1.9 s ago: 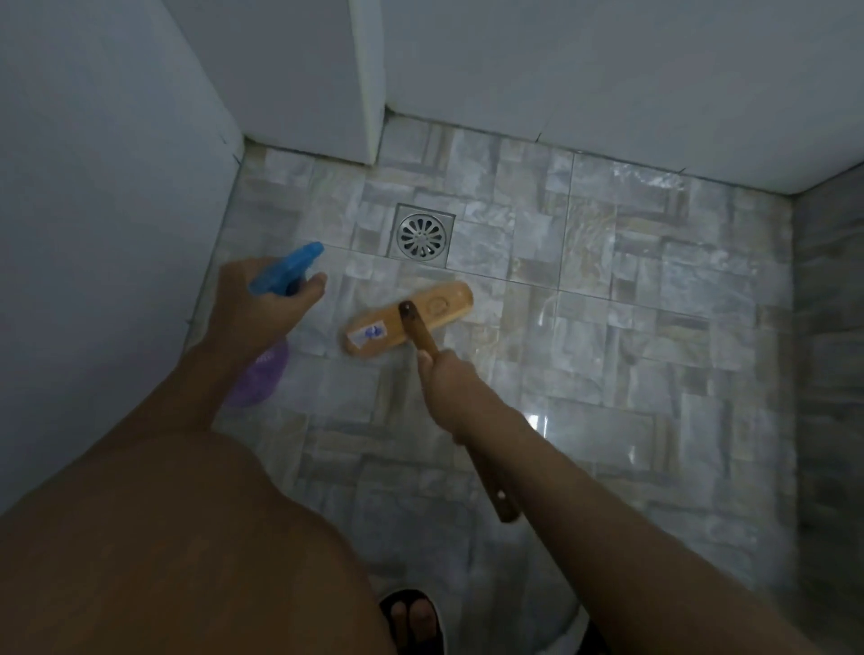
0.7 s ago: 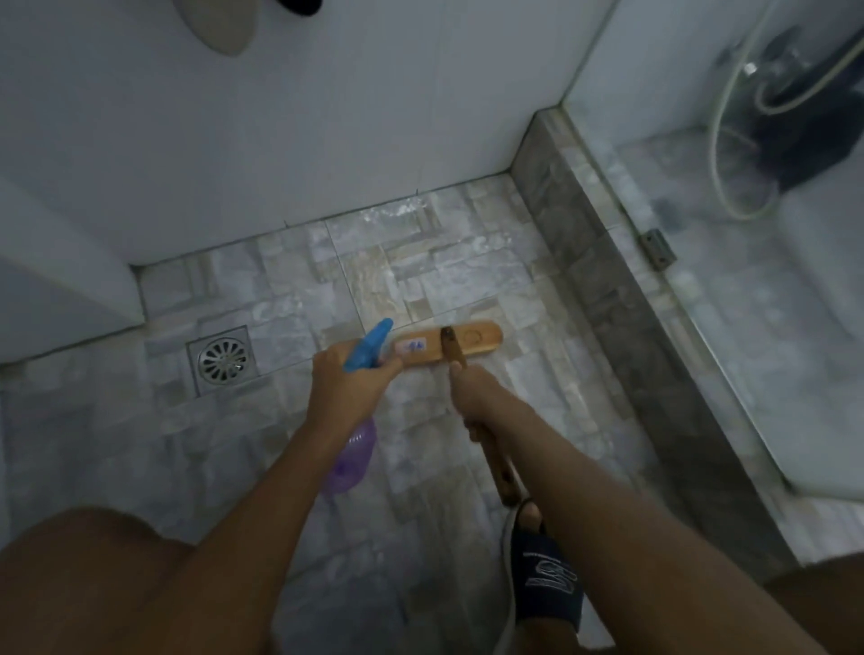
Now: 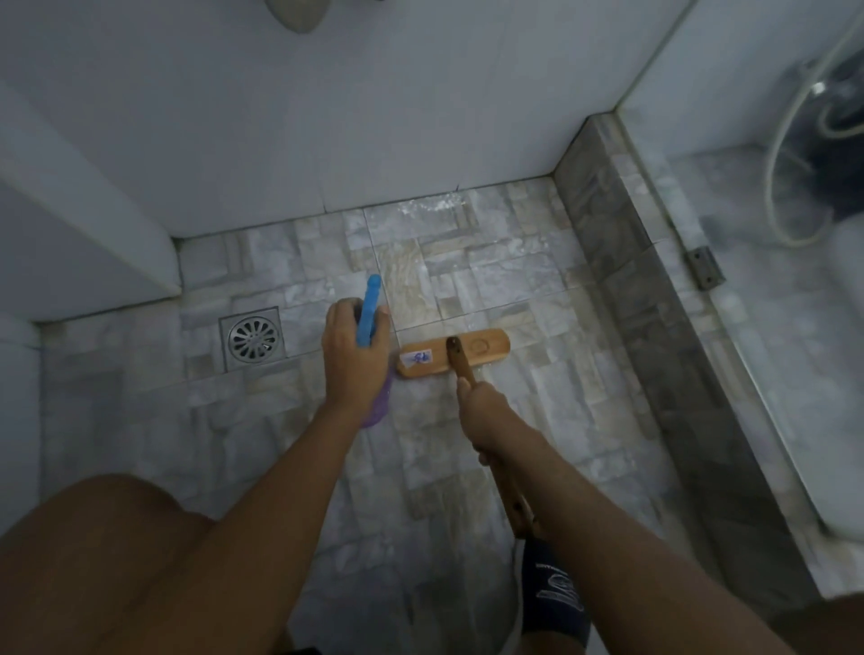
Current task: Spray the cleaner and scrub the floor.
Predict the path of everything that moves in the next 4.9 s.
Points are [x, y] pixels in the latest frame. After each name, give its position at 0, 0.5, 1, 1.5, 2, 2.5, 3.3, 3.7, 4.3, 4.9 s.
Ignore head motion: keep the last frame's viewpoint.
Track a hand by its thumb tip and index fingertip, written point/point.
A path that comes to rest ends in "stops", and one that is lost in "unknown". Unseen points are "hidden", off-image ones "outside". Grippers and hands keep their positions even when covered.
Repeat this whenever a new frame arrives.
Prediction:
purple spray bottle with blue nozzle: [370, 351] [374, 349] [373, 349] [338, 304] stops
wooden scrub brush: [459, 363] [453, 355] [453, 354] [435, 274] [474, 208] [478, 198] [407, 207] [464, 198] [442, 198] [457, 198]
left hand: [379, 311]/[371, 323] [383, 308]/[378, 320] [396, 301]/[390, 320] [343, 253]/[337, 276] [341, 262]/[338, 282] [334, 259]/[331, 281] [339, 257]/[336, 278] stops
right hand: [461, 374]/[466, 403] [455, 365]/[459, 391] [454, 365]/[458, 391] [436, 281]/[438, 311] [481, 225]/[476, 239] [488, 225]/[487, 234] [414, 229]/[415, 235] [479, 226]/[474, 241] [454, 229]/[451, 245] [466, 225]/[468, 235]

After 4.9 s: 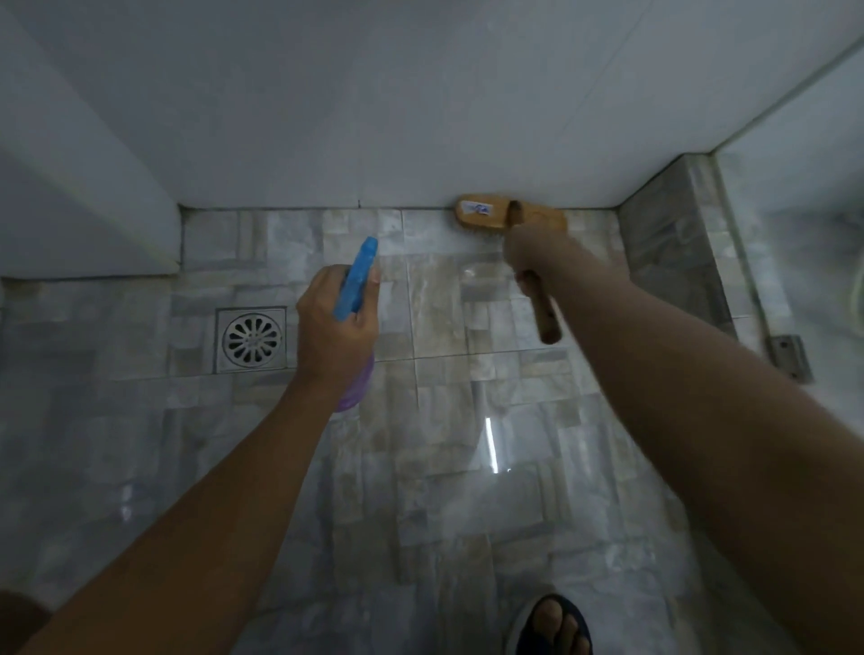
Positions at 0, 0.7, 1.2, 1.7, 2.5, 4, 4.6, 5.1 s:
purple spray bottle with blue nozzle: [354, 324] [393, 356] [496, 360] [509, 359] [475, 287] [463, 287] [459, 294] [411, 362]
wooden scrub brush: [516, 221] [563, 341] [627, 378] [629, 378] [602, 248] [594, 218] [563, 245] [574, 349]
left hand: [370, 272]/[362, 295] [434, 303]/[410, 326] [559, 324]/[518, 339] [578, 330]/[536, 338] [524, 251]/[496, 267] [504, 246]/[481, 264] [497, 253]/[474, 269] [480, 319]/[439, 337]
right hand: [520, 255]/[519, 266] [568, 350]/[563, 377] [635, 390]/[620, 426] [642, 401]/[629, 412] [608, 274]/[610, 269] [600, 268]/[602, 254] [566, 265]/[559, 279] [573, 359]/[572, 393]

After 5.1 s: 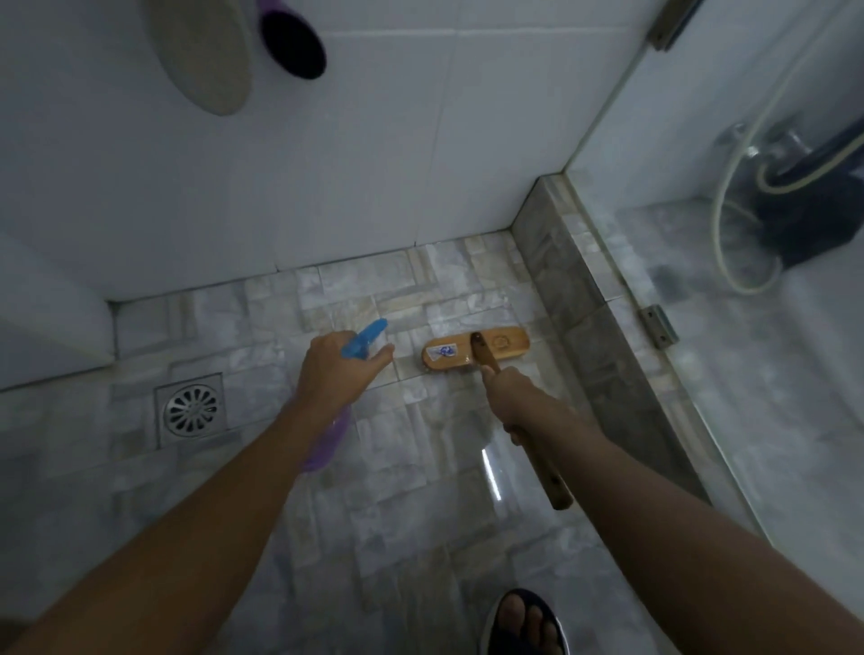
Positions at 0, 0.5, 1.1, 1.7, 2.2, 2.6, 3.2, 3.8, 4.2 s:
purple spray bottle with blue nozzle: [335, 397] [345, 390] [351, 378] [345, 378] [345, 372] [348, 375] [343, 371] stops
wooden scrub brush: [483, 355] [483, 353] [479, 347] [466, 326] [450, 302] [434, 256] [439, 258] [509, 302] [492, 274]
left hand: [390, 346]/[358, 369] [393, 331]/[371, 358] [411, 335]/[388, 347] [379, 332]/[372, 347] [375, 319]/[370, 334] [381, 328]/[376, 336] [370, 318]/[364, 335] [367, 319]/[363, 334] [356, 317]/[351, 336]
right hand: [482, 364]/[492, 394] [481, 362]/[491, 391] [479, 356]/[490, 384] [467, 332]/[476, 354] [452, 310]/[461, 331] [437, 264]/[443, 288] [448, 277]/[453, 291] [514, 322]/[528, 329] [506, 323]/[508, 280]

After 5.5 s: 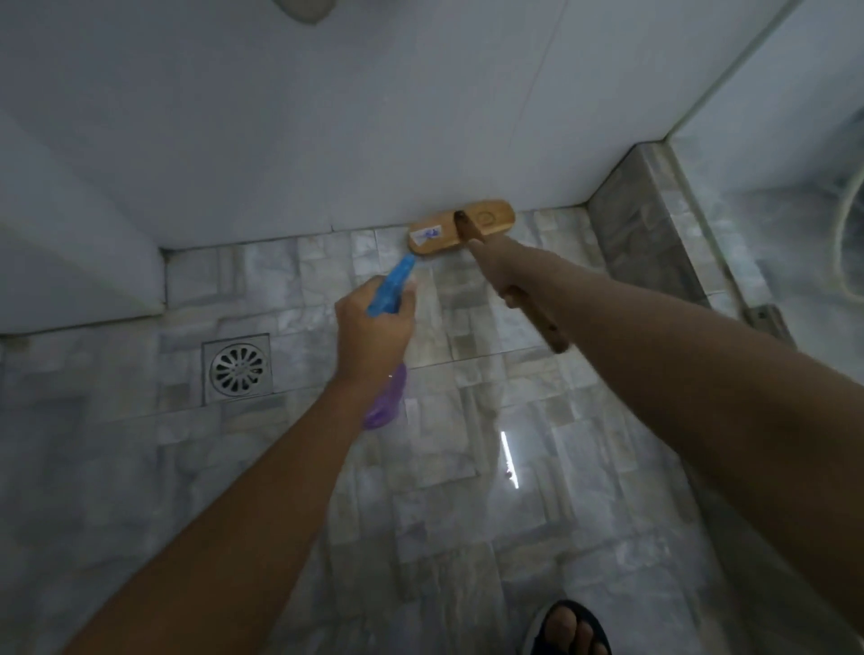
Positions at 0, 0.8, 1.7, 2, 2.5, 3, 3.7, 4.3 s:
purple spray bottle with blue nozzle: [385, 343] [238, 368] [457, 409] [532, 443] [527, 646] [538, 600] [509, 446] [488, 426]
wooden scrub brush: [468, 232] [492, 294] [615, 443] [638, 504] [685, 626] [694, 654] [659, 523] [656, 519]
left hand: [409, 286]/[400, 307] [293, 317]/[262, 337] [547, 398]/[542, 369] [646, 434]/[589, 420] [624, 619]/[588, 607] [639, 592]/[593, 602] [562, 404]/[542, 426] [527, 377]/[509, 403]
right hand: [475, 244]/[484, 258] [488, 305]/[495, 333] [617, 456]/[608, 485] [642, 520]/[634, 546] outside outside [668, 538]/[651, 550] [665, 537]/[672, 568]

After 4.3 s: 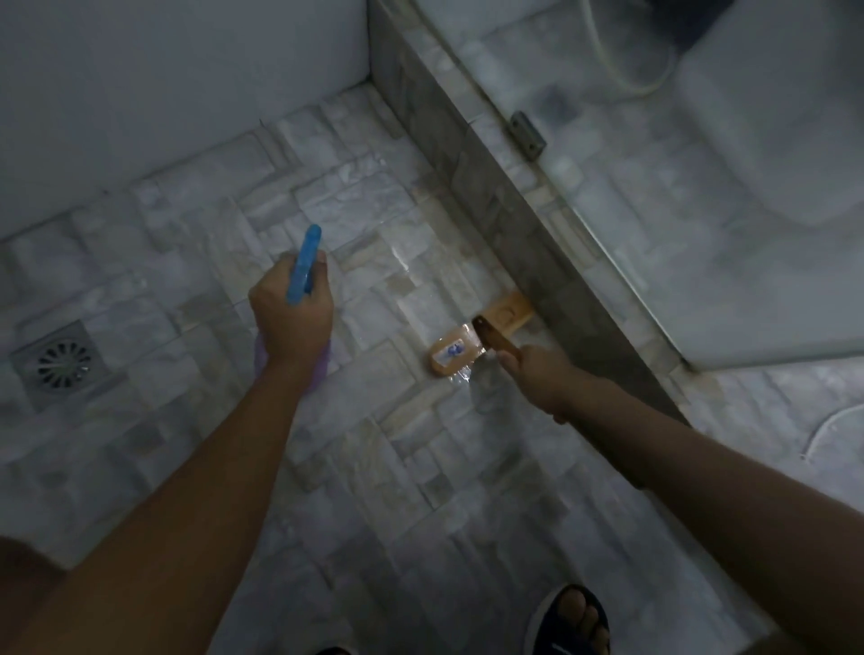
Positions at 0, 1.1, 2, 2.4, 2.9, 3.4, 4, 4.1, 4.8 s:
purple spray bottle with blue nozzle: [297, 313] [244, 348] [109, 631] outside outside outside outside outside [110, 537]
wooden scrub brush: [491, 338] [365, 404] [293, 475] [305, 521] [237, 555] outside outside outside [253, 372]
left hand: [314, 255]/[311, 287] [254, 280]/[253, 309] [129, 543]/[107, 575] [132, 641]/outside outside outside outside outside [151, 444]/[130, 469]
right hand: [498, 348]/[515, 371] [376, 422]/[397, 428] [298, 491]/[336, 483] [318, 539]/[352, 529] [257, 568]/[294, 547] outside/[127, 651] outside outside [258, 384]/[287, 395]

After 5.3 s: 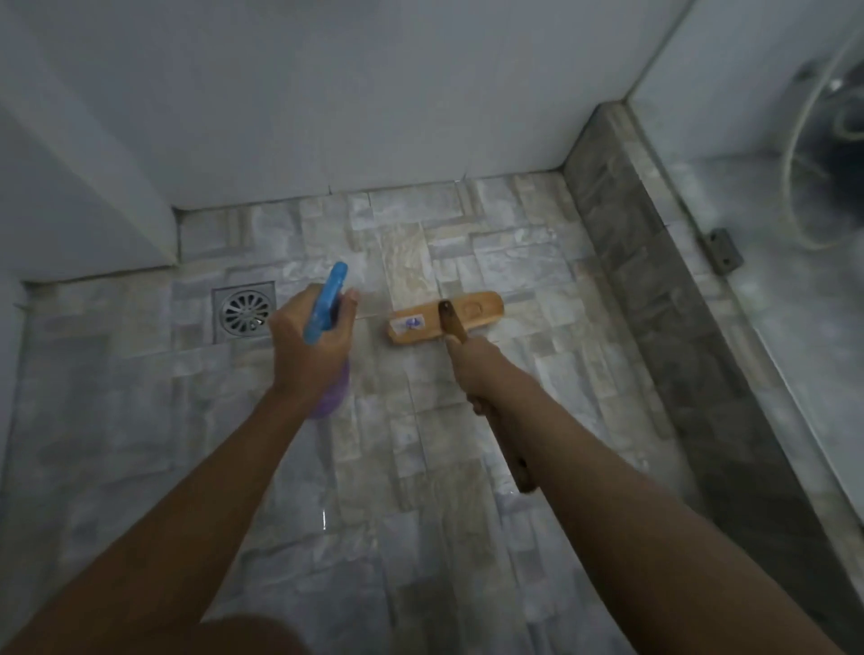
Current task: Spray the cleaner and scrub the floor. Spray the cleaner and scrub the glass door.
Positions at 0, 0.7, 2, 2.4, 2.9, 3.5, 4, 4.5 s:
purple spray bottle with blue nozzle: [324, 343] [350, 315] [485, 79] hidden hidden hidden hidden hidden
wooden scrub brush: [451, 324] [456, 292] [705, 22] hidden hidden hidden hidden hidden
left hand: [349, 292]/[337, 319] [373, 270]/[365, 293] outside/[519, 21] unknown
right hand: [449, 332]/[457, 355] [456, 299]/[465, 325] [701, 76]/[659, 133] unknown

